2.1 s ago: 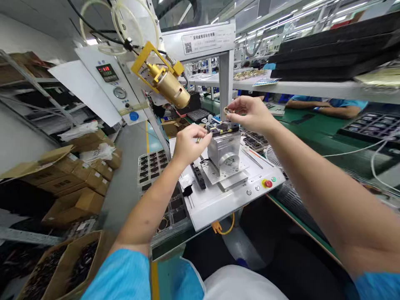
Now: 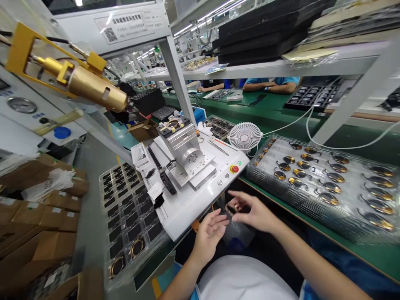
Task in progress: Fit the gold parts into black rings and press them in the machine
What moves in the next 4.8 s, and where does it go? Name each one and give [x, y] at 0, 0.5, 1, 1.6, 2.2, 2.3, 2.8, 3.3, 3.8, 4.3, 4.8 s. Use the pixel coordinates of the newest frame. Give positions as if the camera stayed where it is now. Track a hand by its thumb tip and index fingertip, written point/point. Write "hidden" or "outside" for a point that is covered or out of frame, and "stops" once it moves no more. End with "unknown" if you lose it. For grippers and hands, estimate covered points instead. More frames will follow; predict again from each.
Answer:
gold watch case ring: [230, 210] [226, 219] [226, 232] [239, 231] [216, 227] [213, 226] [210, 235] [233, 236] [228, 232] [215, 220] [215, 224]
round black screen with flex cable: hidden hidden [298, 143] [238, 202] [218, 206] [216, 205] [204, 206] [224, 198] [226, 204] [224, 216] [216, 224]
left hand: [224, 227]/[222, 213] [231, 227]/[225, 211] [230, 239]/[223, 225] [246, 253]/[238, 206] [216, 237]/[218, 209] [214, 233]/[215, 207] [215, 248]/[203, 208] [240, 248]/[225, 208] [232, 243]/[229, 212] [217, 230]/[213, 210] [219, 238]/[209, 216]
right hand: [232, 215]/[228, 191] [253, 180]/[254, 175] [285, 133]/[299, 135] [238, 203]/[236, 188] [223, 198]/[226, 202] [218, 181]/[223, 183] [215, 174]/[222, 174] [221, 201]/[219, 198] [223, 209]/[224, 206] [219, 217]/[227, 218] [212, 225]/[225, 220]

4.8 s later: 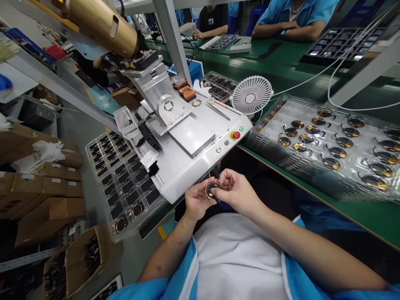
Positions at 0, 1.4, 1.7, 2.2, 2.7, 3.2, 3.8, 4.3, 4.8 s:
gold watch case ring: [212, 190] [212, 190] [196, 181] [199, 184] [203, 182] [203, 182] [286, 158] outside outside
round black screen with flex cable: [212, 190] [212, 190] [196, 181] [199, 183] [203, 182] [203, 182] [286, 158] outside outside
left hand: [216, 202]/[206, 182] [214, 198]/[204, 182] [199, 187]/[193, 175] [209, 190]/[190, 169] [214, 188]/[196, 168] [213, 188]/[200, 171] [217, 189]/[210, 174] [221, 186]/[216, 176] [223, 191]/[216, 182]
right hand: [209, 191]/[223, 186] [203, 191]/[218, 189] [205, 140]/[216, 145] [210, 146]/[219, 151] [205, 178]/[212, 182] [207, 179]/[212, 184] [283, 164]/[283, 168] [387, 214]/[380, 213] outside

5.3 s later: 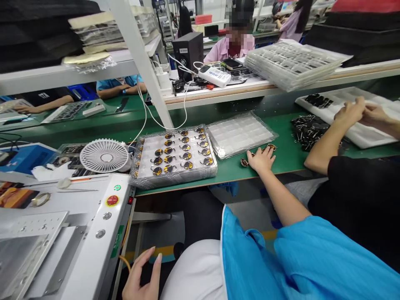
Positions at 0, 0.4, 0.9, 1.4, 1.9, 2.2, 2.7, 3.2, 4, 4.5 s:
gold watch case ring: outside outside outside outside outside outside outside hidden [131, 211] [136, 203]
bunch of gold and black watch cases: [266, 151] [285, 143] [288, 146] hidden hidden hidden hidden hidden hidden hidden
left hand: [158, 258]/[152, 251] [165, 248]/[160, 241] [155, 263]/[154, 255] outside outside outside unknown
right hand: [249, 151]/[260, 149] [263, 146]/[273, 143] [259, 154]/[257, 149] [190, 253]/[192, 255] [184, 251]/[186, 251] [157, 250]/[159, 249] outside unknown

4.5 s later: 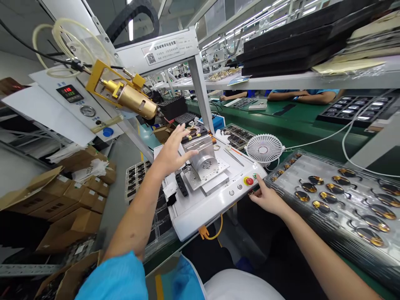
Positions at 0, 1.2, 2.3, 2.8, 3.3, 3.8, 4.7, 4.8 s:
gold watch case ring: [255, 191] [239, 228] [233, 230] [235, 232] [232, 232] [233, 233] [233, 238] [229, 236]
round black screen with flex cable: [316, 180] [316, 180] [317, 177] [315, 177] [318, 180] [315, 179] [235, 216] [229, 216]
left hand: [197, 154]/[192, 139] [242, 241]/[238, 221] [232, 232]/[232, 223] [235, 235]/[234, 225] [231, 236]/[231, 225] [233, 235]/[232, 226] [230, 244]/[233, 217] [227, 243]/[230, 218]
right hand: [251, 196]/[255, 176] [234, 249]/[236, 217] [320, 180]/[316, 176] [318, 181]/[315, 177] [322, 174]/[318, 170] [314, 182]/[312, 176] [240, 219]/[238, 226] [236, 221]/[235, 229]

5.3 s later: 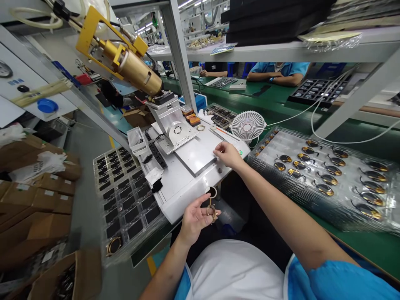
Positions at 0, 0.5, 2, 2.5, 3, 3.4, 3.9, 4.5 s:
gold watch case ring: [211, 213] [224, 213] [218, 207] [217, 209] [218, 209] [219, 209] [206, 198] [209, 199]
round black screen with flex cable: [212, 192] [217, 183] [219, 207] [217, 209] [218, 209] [219, 209] [205, 197] [209, 198]
left hand: [210, 219]/[209, 195] [224, 220]/[218, 192] [218, 219]/[214, 197] [219, 222]/[212, 199] [218, 220]/[211, 199] [222, 221]/[212, 201] [206, 203]/[203, 190] [216, 208]/[200, 185]
right hand: [213, 152]/[216, 152] [213, 190]/[213, 182] [217, 210]/[227, 206] [217, 210]/[225, 201] [213, 208]/[223, 200] [213, 209]/[225, 209] [211, 157]/[221, 164] [211, 197]/[219, 198]

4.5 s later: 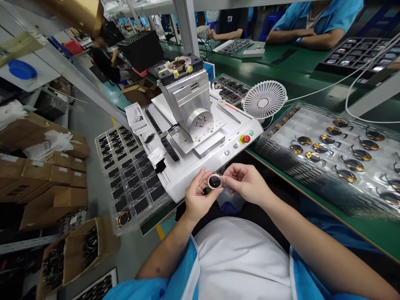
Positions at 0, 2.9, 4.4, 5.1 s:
gold watch case ring: [178, 64] [178, 64] [200, 17] [251, 149]
gold watch case ring: [123, 218] [143, 192] [180, 65] [181, 67]
left hand: [221, 190]/[204, 167] [144, 200]/[145, 202] [183, 63]/[181, 79] [193, 111]/[185, 67]
right hand: [217, 180]/[225, 181] [253, 128]/[256, 123] [196, 37]/[207, 18] [244, 149]/[246, 135]

